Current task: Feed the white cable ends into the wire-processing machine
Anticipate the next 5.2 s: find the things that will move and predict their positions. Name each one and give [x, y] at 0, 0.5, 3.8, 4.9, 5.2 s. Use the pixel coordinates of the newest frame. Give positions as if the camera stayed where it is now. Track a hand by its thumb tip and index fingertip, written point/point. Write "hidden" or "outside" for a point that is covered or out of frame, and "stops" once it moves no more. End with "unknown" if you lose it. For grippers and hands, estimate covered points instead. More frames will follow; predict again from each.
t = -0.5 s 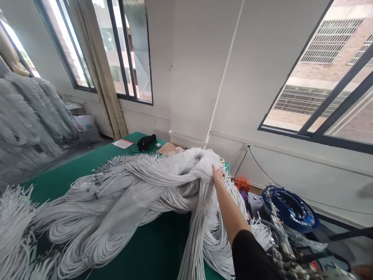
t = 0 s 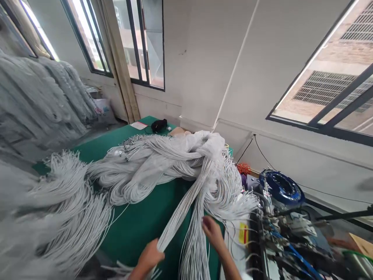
white cable bundle with plastic wrap: [198, 183] [185, 210] hidden hidden hidden
right hand: [201, 222]/[200, 220] outside unknown

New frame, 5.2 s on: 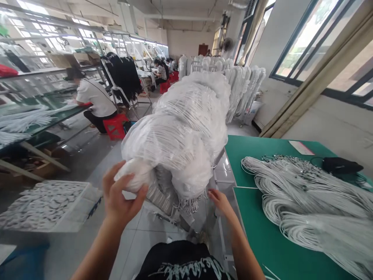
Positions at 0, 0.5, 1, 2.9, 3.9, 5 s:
rack cart of plastic-wrapped cables: [178, 140] [180, 138] [178, 140] [165, 128] hidden hidden
left hand: [147, 183]/[134, 175] [151, 180]/[133, 176] [144, 179]/[127, 180] [159, 265]/[156, 263] outside outside
right hand: [209, 193]/[207, 191] [210, 180]/[208, 178] [206, 180]/[203, 183] outside outside outside

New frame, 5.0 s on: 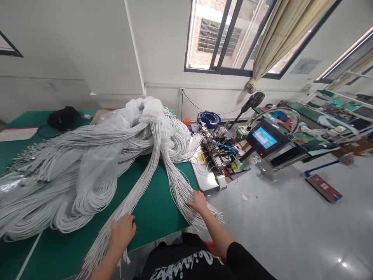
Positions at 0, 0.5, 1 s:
white cable bundle with plastic wrap: [162, 159] [172, 154] [175, 156]
left hand: [133, 222]/[135, 220] [184, 189]/[178, 195] [183, 199]/[177, 194]
right hand: [188, 203]/[194, 193] [189, 205]/[192, 199] [192, 209]/[188, 206]

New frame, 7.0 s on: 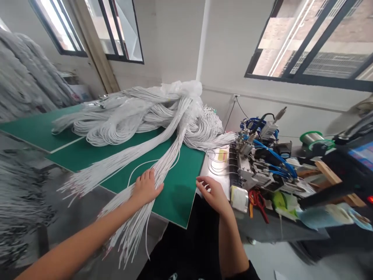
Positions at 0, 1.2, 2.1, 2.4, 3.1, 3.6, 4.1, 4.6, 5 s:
white cable bundle with plastic wrap: [174, 146] [176, 146] [176, 149] [180, 143] [182, 140] [183, 145] [175, 147] stops
left hand: [161, 183]/[153, 170] [140, 170]/[144, 169] [172, 168]/[171, 156] [162, 173]/[164, 159] [148, 172]/[151, 160] [195, 170]/[197, 168] [186, 169]/[192, 165] [223, 189]/[230, 185] [223, 183]/[224, 182]
right hand: [198, 185]/[196, 181] [167, 154]/[167, 159] [151, 177]/[151, 179] [166, 161]/[168, 158] [217, 195]/[208, 185] [199, 218]/[197, 202] [210, 198]/[210, 198] [228, 194]/[228, 205] [244, 183]/[244, 186]

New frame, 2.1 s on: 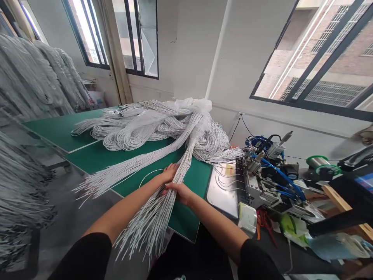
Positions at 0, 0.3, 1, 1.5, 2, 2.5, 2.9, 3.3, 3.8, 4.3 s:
white cable bundle with plastic wrap: [185, 159] [190, 155] [194, 152] [194, 157] [184, 157] stops
left hand: [182, 178]/[181, 166] [172, 182]/[174, 168] [160, 180]/[163, 169] [205, 182]/[207, 180] [196, 181]/[201, 177] [232, 204]/[240, 201] [233, 198]/[233, 198] [233, 196]/[233, 197] [233, 197]/[231, 199] [233, 194]/[237, 196]
right hand: [166, 186]/[165, 188] [184, 172]/[185, 169] [232, 209]/[222, 198] [215, 230]/[211, 215] [221, 213]/[220, 213] [239, 210]/[238, 222] [255, 200]/[254, 203] [255, 199]/[251, 199] [254, 200]/[249, 200] [252, 203]/[251, 206]

